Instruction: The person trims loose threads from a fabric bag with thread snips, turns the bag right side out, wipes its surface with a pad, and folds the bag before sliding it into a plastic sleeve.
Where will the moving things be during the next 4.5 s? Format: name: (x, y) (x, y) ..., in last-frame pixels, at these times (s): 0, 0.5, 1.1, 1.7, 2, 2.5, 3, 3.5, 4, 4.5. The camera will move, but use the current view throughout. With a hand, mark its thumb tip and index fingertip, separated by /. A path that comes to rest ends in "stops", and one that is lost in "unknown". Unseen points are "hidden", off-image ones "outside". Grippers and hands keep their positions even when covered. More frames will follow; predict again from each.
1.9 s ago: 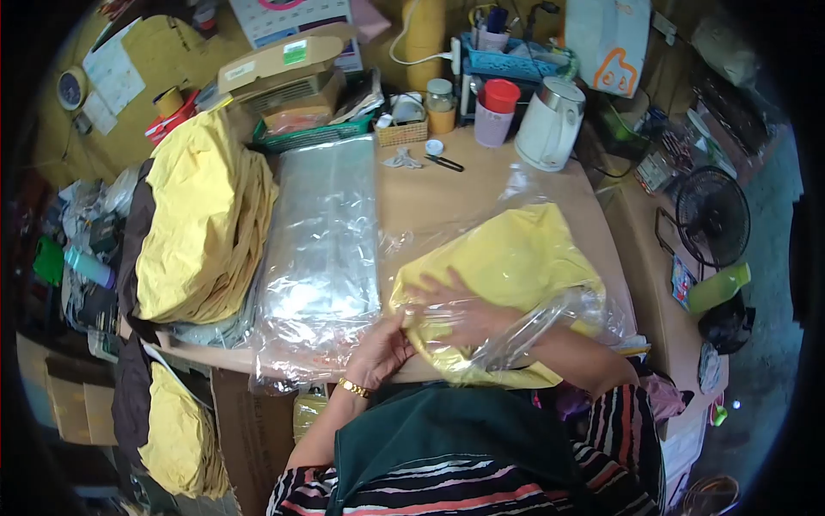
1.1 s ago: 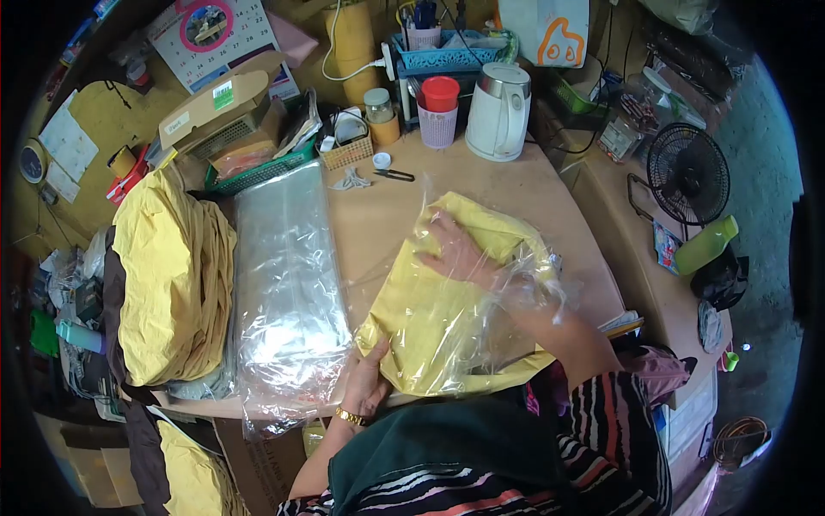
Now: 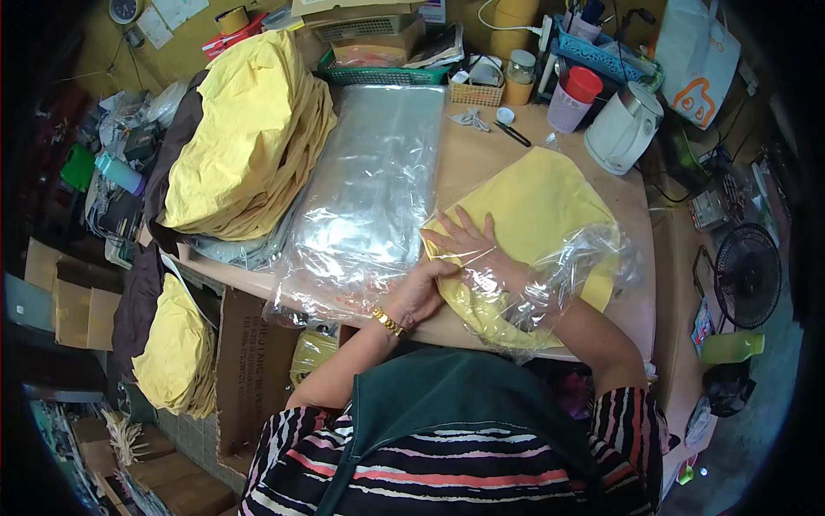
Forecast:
yellow fabric shoulder bag: (526, 245) (522, 241) (529, 231) (395, 215) (388, 178) (402, 231) (404, 235) (412, 239) (409, 246) (451, 128)
clear plastic sleeve: (534, 255) (535, 253) (558, 242) (431, 216) (455, 182) (466, 238) (457, 239) (472, 244) (453, 244) (477, 102)
left hand: (455, 273)/(459, 244) (449, 233)/(445, 224) (439, 186)/(440, 195) (335, 264)/(340, 266) (313, 244)/(318, 256) (348, 177)/(330, 146) (367, 133)/(357, 121) (407, 159)/(392, 123) (365, 189)/(346, 162) (406, 229)/(440, 222)
right hand: (441, 273)/(428, 231) (509, 279)/(499, 239) (636, 253)/(620, 263) (533, 239)/(526, 235) (628, 193)/(633, 202) (558, 182)/(570, 146) (559, 161)/(589, 166) (606, 210)/(618, 212) (615, 180)/(607, 180) unknown

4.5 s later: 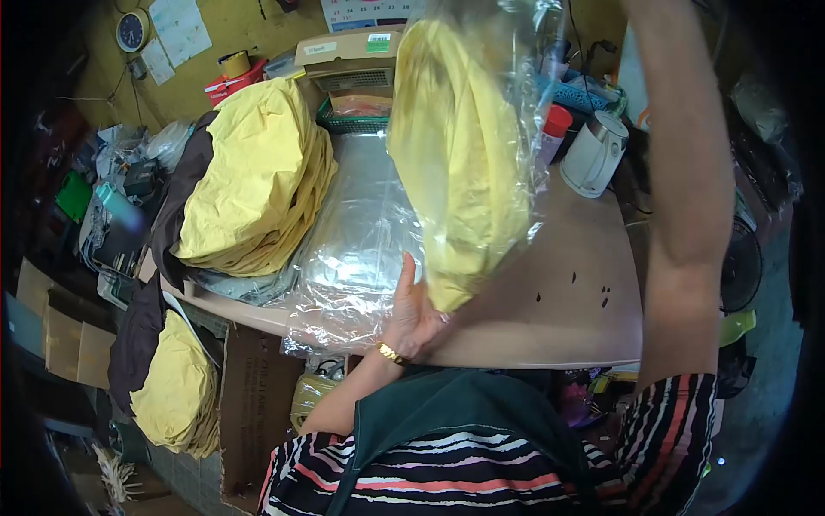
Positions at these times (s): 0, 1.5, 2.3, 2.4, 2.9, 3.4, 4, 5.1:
yellow fabric shoulder bag: (458, 165) (421, 260) (413, 262) (419, 260) (430, 261) (455, 259) (467, 252) (461, 265)
clear plastic sleeve: (474, 144) (443, 249) (445, 237) (449, 236) (461, 233) (463, 248) (488, 239) (477, 253)
left hand: (415, 257)/(441, 252) (446, 175)/(434, 171) (349, 132)/(336, 132) (350, 143)/(337, 137) (330, 122)/(311, 121) (389, 91)/(386, 116) (334, 114)/(332, 134) (340, 173)/(301, 165)
right hand: outside (527, 216)/(522, 205) (581, 201)/(579, 204) (587, 200)/(585, 202) (592, 213)/(599, 215) (571, 238)/(563, 220) (615, 224)/(613, 222) (601, 257)/(620, 243)

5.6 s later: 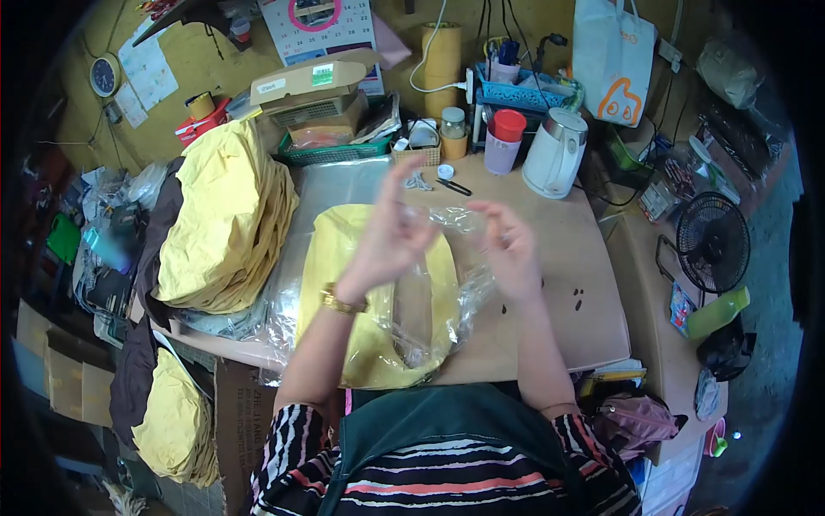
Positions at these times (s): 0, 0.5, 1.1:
left hand: (424, 222)/(412, 166) (440, 264)/(444, 245) (440, 265)/(444, 261)
right hand: (474, 227)/(477, 214) (481, 221)/(480, 213) (461, 228)/(427, 237)

